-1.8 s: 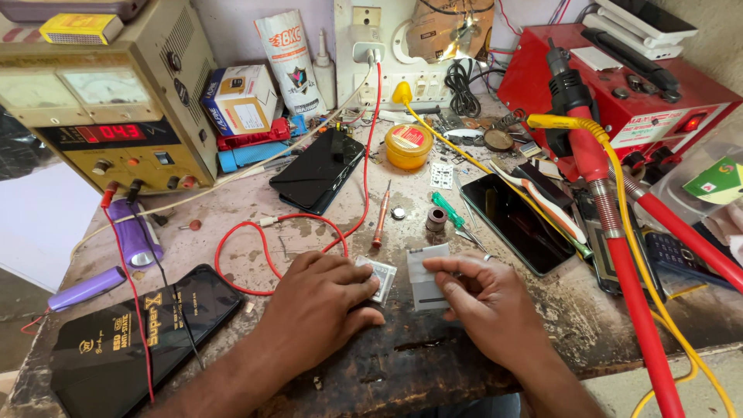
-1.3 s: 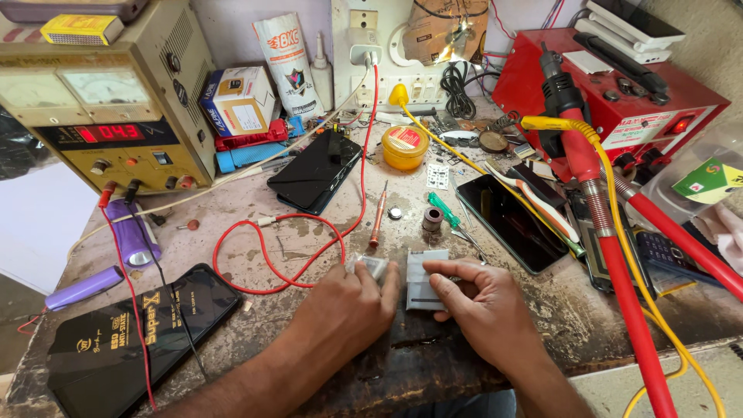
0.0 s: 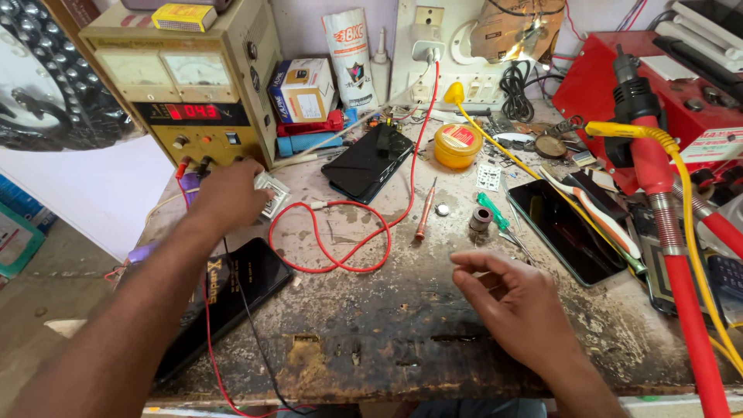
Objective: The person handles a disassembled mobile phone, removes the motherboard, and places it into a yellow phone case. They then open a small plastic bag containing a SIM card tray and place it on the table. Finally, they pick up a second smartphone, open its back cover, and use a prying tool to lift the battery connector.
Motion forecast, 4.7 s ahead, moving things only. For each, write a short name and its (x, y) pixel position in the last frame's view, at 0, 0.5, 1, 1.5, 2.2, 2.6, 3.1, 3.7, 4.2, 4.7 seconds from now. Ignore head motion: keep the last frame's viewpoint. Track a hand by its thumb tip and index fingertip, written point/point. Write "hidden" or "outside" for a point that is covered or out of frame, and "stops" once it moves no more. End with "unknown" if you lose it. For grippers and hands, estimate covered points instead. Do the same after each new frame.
mint green smartphone: (567, 231) (567, 231) (567, 231) (567, 231) (567, 231) (567, 231) (567, 231) (567, 231) (567, 208) (622, 189)
red charging cable: (342, 232) (358, 234) (271, 194) (261, 198) (287, 198) stops
copper precision screwdriver: (426, 211) (426, 208) (502, 190) (514, 203) (543, 213) stops
green-handled screwdriver: (495, 214) (495, 214) (495, 214) (495, 214) (495, 214) (508, 199) (502, 197) (500, 193) (502, 200) (540, 181)
white and orange toothbrush: (598, 216) (598, 216) (598, 216) (598, 216) (598, 216) (595, 199) (598, 211) (524, 205) (533, 229) (582, 218)
slim green metallic tool: (618, 246) (618, 246) (618, 246) (618, 246) (618, 246) (588, 238) (557, 229) (527, 221) (533, 246) (585, 244)
black tweezers: (553, 318) (553, 318) (553, 318) (553, 318) (566, 257) (569, 221) (569, 221) (569, 221) (569, 221) (579, 222)
small solder wire spool: (479, 222) (479, 222) (479, 222) (479, 222) (482, 218) hidden hidden hidden hidden (488, 193)
left hand: (271, 192)/(262, 173) (333, 220)/(330, 217) (173, 132)/(163, 129) (325, 185)/(313, 153) (483, 230)/(477, 214) (508, 239)/(510, 212) (511, 242)/(509, 224) (501, 241)/(501, 218) (507, 241)/(505, 198) (545, 221)/(540, 197)
right hand: (461, 278)/(460, 263) (423, 247)/(417, 223) (510, 223)/(514, 212) (515, 226)/(524, 221) (557, 300)/(560, 284) (606, 221)/(615, 218) (625, 243)/(630, 230) (547, 232)/(549, 207) (572, 230)/(588, 215) (649, 205)/(652, 201)

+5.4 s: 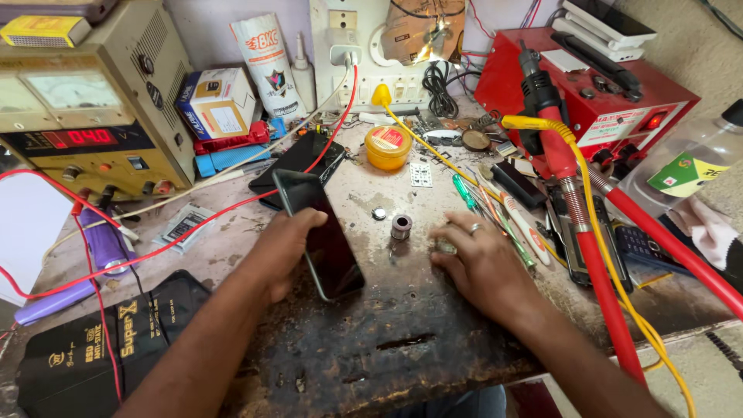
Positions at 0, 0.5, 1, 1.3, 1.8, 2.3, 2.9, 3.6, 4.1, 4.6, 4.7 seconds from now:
mint green smartphone: (322, 236) (330, 234) (321, 234) (282, 218) (327, 210) (339, 229) (310, 192) (327, 208) (328, 195) (317, 174) (309, 172)
round metal tin lid: (446, 246) (453, 234) (459, 223) stops
left hand: (323, 213)/(331, 216) (343, 213)/(351, 211) (334, 194)/(381, 195) (317, 196)/(376, 185) (343, 203)/(389, 202) (345, 197)/(395, 209) (313, 191)/(356, 186) (291, 190)/(377, 193) (331, 186)/(357, 209) (371, 214)/(357, 204) (372, 217)/(360, 202)
right hand: (426, 260)/(429, 235) (380, 178)/(381, 171) (383, 237)/(387, 212) (336, 252)/(377, 184) (326, 235)/(340, 165) (411, 125)/(432, 98) (364, 284)/(368, 234) (365, 294)/(400, 222) (407, 235)/(403, 218) (381, 272)/(380, 226) (384, 273)/(383, 228)

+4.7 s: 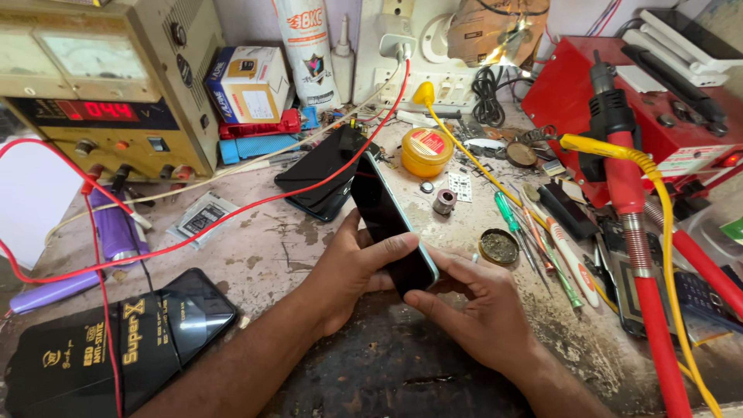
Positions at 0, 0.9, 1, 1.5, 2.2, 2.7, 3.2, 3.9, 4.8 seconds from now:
mint green smartphone: (392, 225) (395, 223) (396, 224) (401, 227) (402, 227) (404, 224) (410, 226) stops
left hand: (410, 236)/(392, 212) (413, 240)/(393, 206) (414, 239)/(394, 208) (416, 245)/(400, 214) (423, 258)/(401, 214) (433, 282)/(390, 193) (436, 309)/(379, 195) (441, 315)/(394, 191) (425, 300)/(385, 211)
right hand: (413, 300)/(418, 247) (435, 293)/(437, 259) (436, 291)/(439, 259) (444, 280)/(444, 254) (441, 282)/(434, 265) (443, 288)/(441, 281) (445, 299)/(441, 253) (443, 282)/(448, 235) (426, 240)/(427, 143)

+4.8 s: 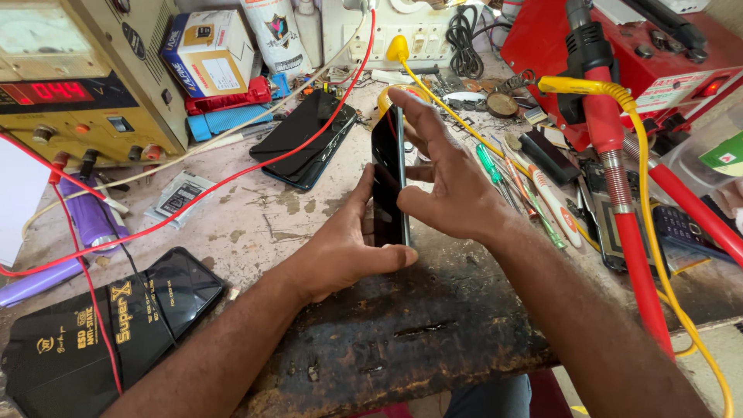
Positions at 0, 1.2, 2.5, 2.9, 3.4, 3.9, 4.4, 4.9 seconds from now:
mint green smartphone: (391, 183) (379, 178) (406, 180) (422, 176) (438, 195) (443, 192) (437, 168) (395, 203)
left hand: (409, 254)/(365, 172) (403, 224)/(374, 155) (420, 260)/(384, 150) (418, 264)/(391, 137) (406, 272)/(405, 151) (408, 270)/(410, 152) (385, 222)/(356, 122) (394, 182)/(365, 146)
right hand: (407, 194)/(398, 91) (409, 238)/(421, 178) (426, 127)/(420, 94) (464, 106)/(455, 100) (497, 168)/(450, 109) (504, 157)/(457, 102) (511, 139)/(487, 110) (448, 252)/(435, 236)

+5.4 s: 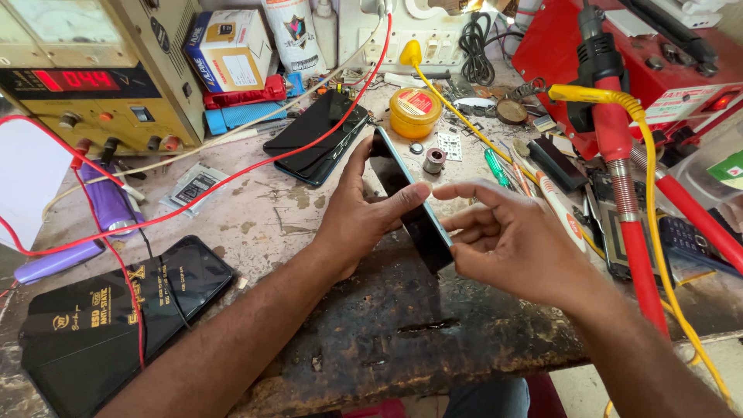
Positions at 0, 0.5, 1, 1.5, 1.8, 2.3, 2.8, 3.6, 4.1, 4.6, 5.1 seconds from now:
mint green smartphone: (411, 200) (425, 198) (432, 206) (416, 174) (437, 179) (401, 179) (397, 174) (414, 177) (435, 176) (416, 177) (431, 210)
left hand: (424, 187)/(384, 139) (412, 178)/(387, 127) (448, 212)/(393, 139) (443, 213)/(383, 88) (447, 236)/(434, 110) (414, 189)/(364, 96) (406, 201)/(368, 98) (418, 185)/(424, 165) (436, 220)/(423, 152) (436, 214)/(385, 144) (407, 187)/(397, 156)
right hand: (456, 250)/(440, 198) (437, 206)/(420, 127) (435, 154)/(407, 104) (450, 124)/(433, 67) (484, 162)/(437, 89) (435, 170)/(422, 117) (419, 256)/(405, 176) (454, 171)/(460, 106) (488, 146)/(466, 116) (456, 152)/(450, 145) (439, 164)/(441, 177)

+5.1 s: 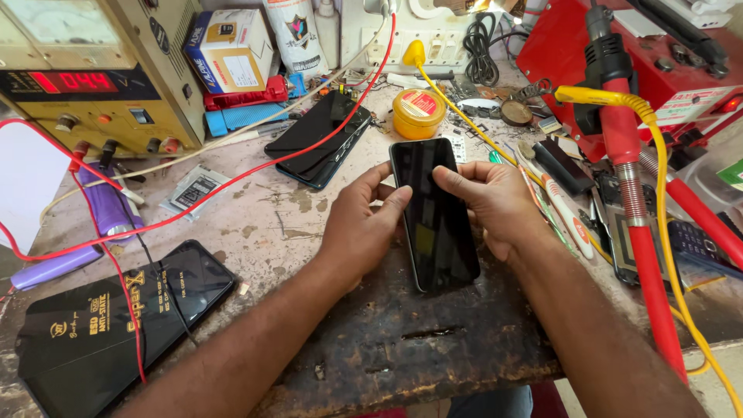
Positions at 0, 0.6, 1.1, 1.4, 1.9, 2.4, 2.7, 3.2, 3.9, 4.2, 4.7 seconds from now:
mint green smartphone: (434, 216) (429, 217) (433, 222) (434, 220) (438, 216) (485, 187) (515, 201) (473, 234) (408, 234) (410, 230) (421, 234)
mint green phone back cover: hidden (387, 193) (388, 196) (395, 216) (395, 224) (368, 237) (287, 256) (292, 252) stops
left hand: (411, 193)/(400, 162) (382, 177)/(391, 162) (374, 168)/(377, 179) (372, 164)/(375, 178) (385, 178)/(388, 185) (336, 187)/(329, 164) (290, 197)/(288, 175) (418, 205)/(401, 140) (382, 194)/(378, 189) (379, 208)/(368, 187) (395, 259)/(389, 182)
right hand: (442, 170)/(445, 183) (443, 174)/(446, 184) (439, 176)/(446, 184) (443, 173)/(449, 183) (453, 164)/(440, 168) (495, 143)/(477, 146) (515, 152)/(479, 162) (452, 195)/(417, 208) (421, 300)/(424, 207) (433, 275)/(424, 193) (544, 168)/(543, 159)

